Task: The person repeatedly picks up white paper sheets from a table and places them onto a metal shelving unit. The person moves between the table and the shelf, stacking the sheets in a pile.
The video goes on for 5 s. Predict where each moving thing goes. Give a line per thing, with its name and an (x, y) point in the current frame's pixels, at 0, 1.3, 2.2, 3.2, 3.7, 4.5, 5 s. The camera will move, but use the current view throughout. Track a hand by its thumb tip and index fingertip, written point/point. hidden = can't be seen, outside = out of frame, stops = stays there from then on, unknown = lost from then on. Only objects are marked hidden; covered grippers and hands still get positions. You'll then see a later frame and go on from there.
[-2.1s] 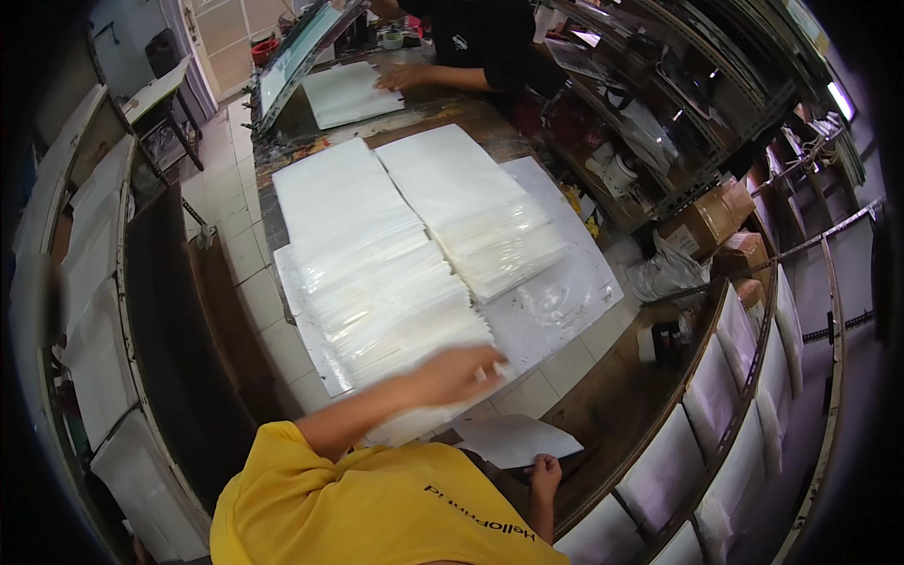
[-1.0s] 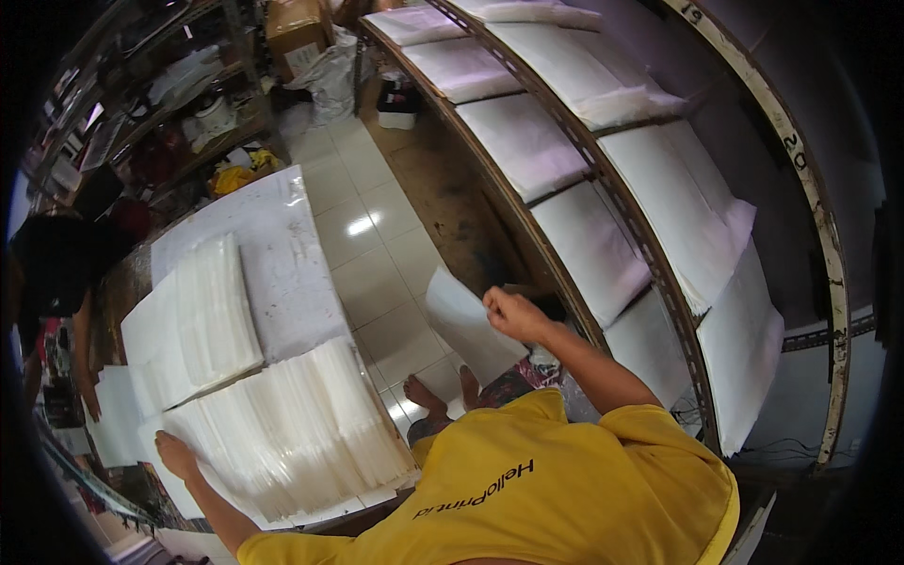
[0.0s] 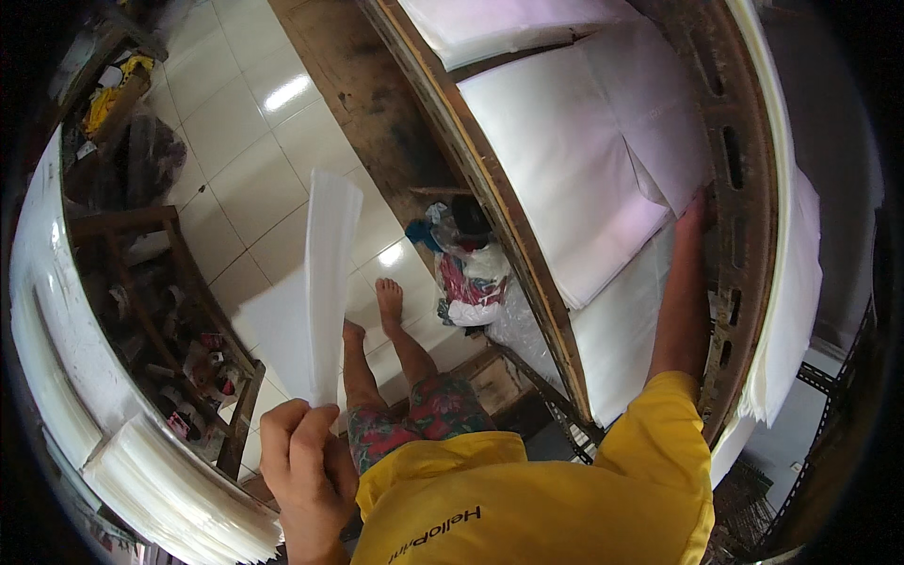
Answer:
white translucent sheet: (305, 299) outside (569, 138) (603, 253) stops
white translucent sheet: hidden hidden hidden hidden hidden (79, 478) (140, 502)
left hand: (322, 438)/(327, 406) (391, 409)/(387, 384) (327, 511)/(318, 501) (370, 508)/(362, 495) outside/(173, 560) (103, 485)/(97, 480) (234, 541)/(227, 540)
right hand: (698, 183)/(694, 182) (376, 367)/(370, 357) (615, 208)/(606, 215) (618, 215)/(624, 215) (439, 261)/(438, 261) (405, 357)/(408, 356) (260, 553)/(225, 527)

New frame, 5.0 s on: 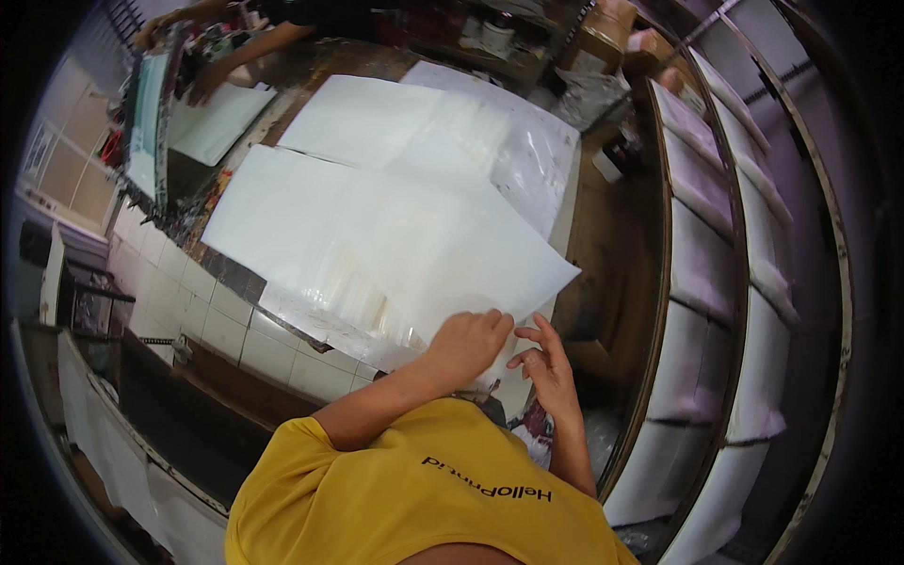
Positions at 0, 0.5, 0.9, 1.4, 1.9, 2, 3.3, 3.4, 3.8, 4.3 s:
white translucent sheet: (473, 247) (533, 371) (637, 413) (687, 473) (668, 497) (668, 499) hidden hidden hidden hidden
left hand: (499, 336)/(497, 330) (536, 423)/(545, 409) (520, 431)/(527, 421) (435, 429)/(433, 425) (452, 426)/(449, 423) (450, 427)/(447, 424) (293, 281)/(286, 267) (294, 285)/(285, 268) (296, 285)/(292, 268) (299, 286)/(294, 269)
right hand: (531, 351)/(532, 322) (597, 405)/(603, 400) (679, 457)/(678, 456) (683, 518)/(677, 519) (663, 538)/(665, 539) (666, 537)/(667, 541) (491, 409)/(494, 408) (488, 413)/(492, 411) (497, 414)/(498, 415) (495, 400)/(496, 401)

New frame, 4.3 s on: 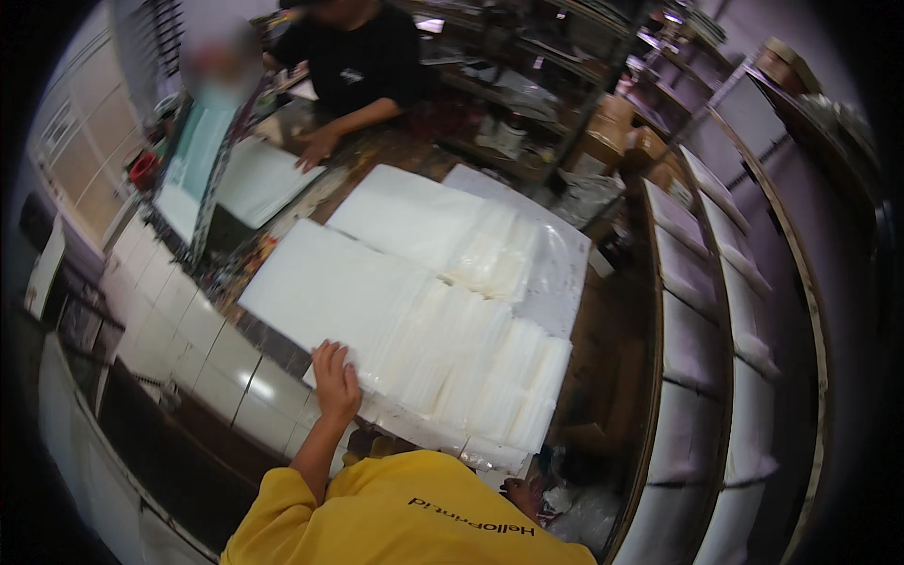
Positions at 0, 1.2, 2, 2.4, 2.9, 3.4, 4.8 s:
white translucent sheet: (263, 179) (349, 237) (599, 402) (634, 491) (669, 481) (641, 525) (683, 437)
left hand: (347, 367)/(344, 350) (356, 295)/(353, 291) (551, 465)/(550, 464) (568, 514)/(568, 507) (534, 494)/(536, 488) (522, 494)/(522, 489) (574, 478)/(578, 469)
right hand: (505, 479)/(505, 480) (501, 495)/(501, 495) (574, 458)/(578, 455) (585, 513)/(592, 510) (665, 500)/(665, 497) outside (590, 518)/(592, 515)

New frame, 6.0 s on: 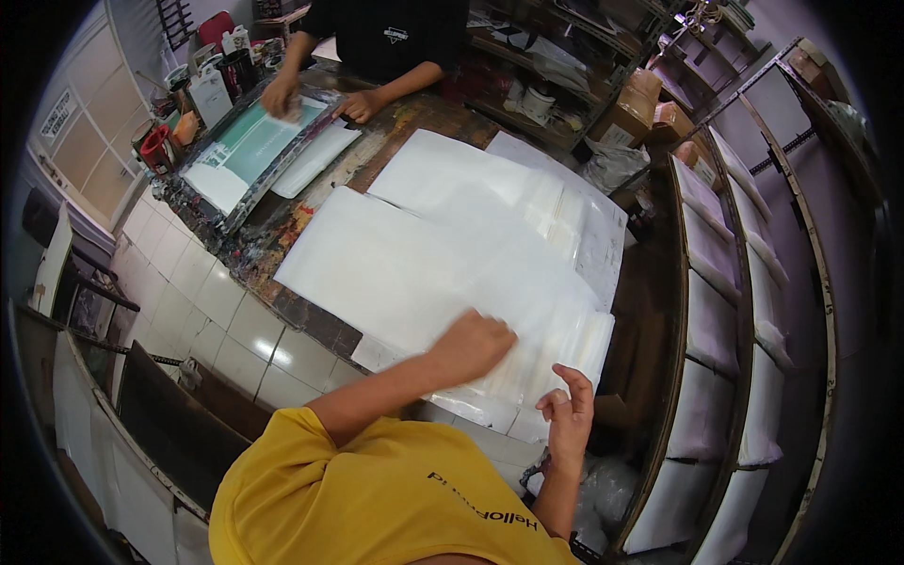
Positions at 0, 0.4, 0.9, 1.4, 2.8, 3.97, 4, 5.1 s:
white translucent sheet: (497, 268) (547, 351) (633, 444) (573, 498) hidden hidden hidden hidden
white translucent sheet: hidden (296, 150) (326, 174) (354, 196) (652, 483) (629, 490) (630, 489) (624, 509)
left hand: (498, 351)/(500, 348) (497, 371)/(498, 360) (408, 305)/(407, 296) (389, 263)/(387, 242) (618, 463)/(629, 464) (590, 489)/(605, 484) (589, 489)/(603, 485) (453, 386)/(458, 379)
right hand: (562, 388)/(566, 373) (607, 420)/(609, 412) (654, 505)/(657, 502) (611, 510)/(609, 509) unknown

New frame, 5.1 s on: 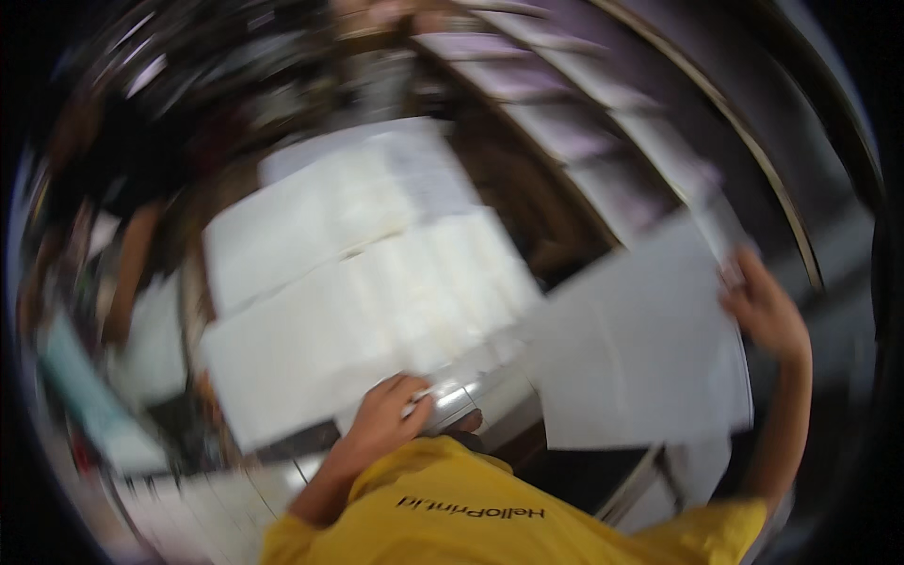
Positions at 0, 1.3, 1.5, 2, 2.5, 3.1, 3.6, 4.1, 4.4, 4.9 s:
white translucent sheet: (643, 346) (751, 397) (739, 371) (798, 401) (788, 407) (798, 416) stops
left hand: (430, 399)/(427, 390) (486, 425)/(489, 415) (482, 426)/(485, 416) (499, 418)/(503, 408) (494, 421)/(498, 411) (483, 420)/(486, 411) (460, 410)/(457, 401) (370, 394)/(367, 386) (404, 419)/(400, 409) (403, 422)/(402, 415)
right hand: (728, 296)/(726, 283) (788, 358)/(785, 352) (816, 341)/(813, 335) (827, 436)/(824, 438) (804, 441)/(801, 446) (830, 439)/(834, 443) (716, 299)/(714, 301) (493, 446)/(495, 445) (519, 417)/(518, 415) (483, 455)/(485, 451)

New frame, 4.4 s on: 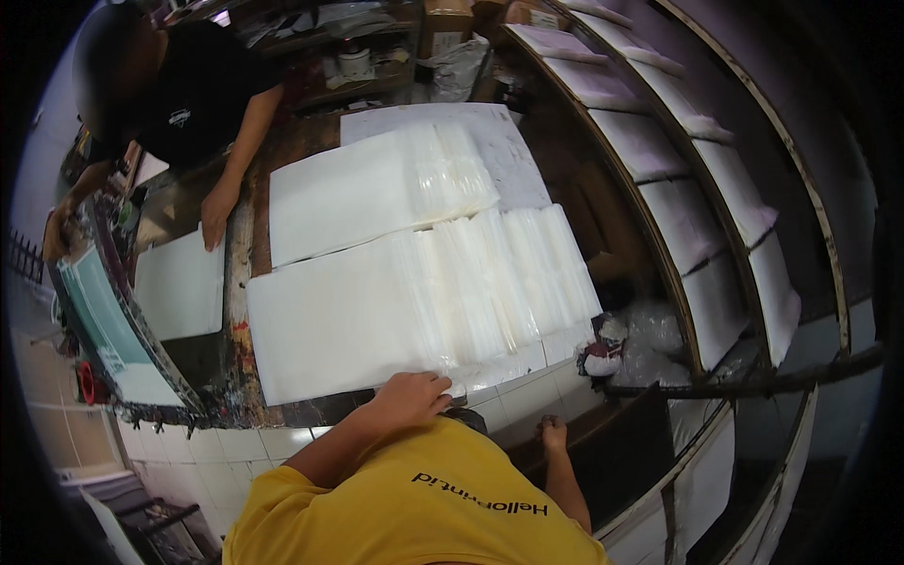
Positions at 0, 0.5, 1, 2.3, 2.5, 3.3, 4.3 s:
left hand: (446, 401)/(442, 390) (442, 404)/(442, 397) (439, 394)/(441, 390) (414, 403)/(415, 398) (415, 401)/(415, 395) (410, 399)/(413, 393) (342, 381)/(339, 368)
right hand: (543, 420)/(541, 418) (499, 450)/(501, 446) (520, 453)/(518, 453) (493, 492)/(492, 493) (488, 495)/(486, 495) (471, 479)/(478, 475) (484, 462)/(488, 461)

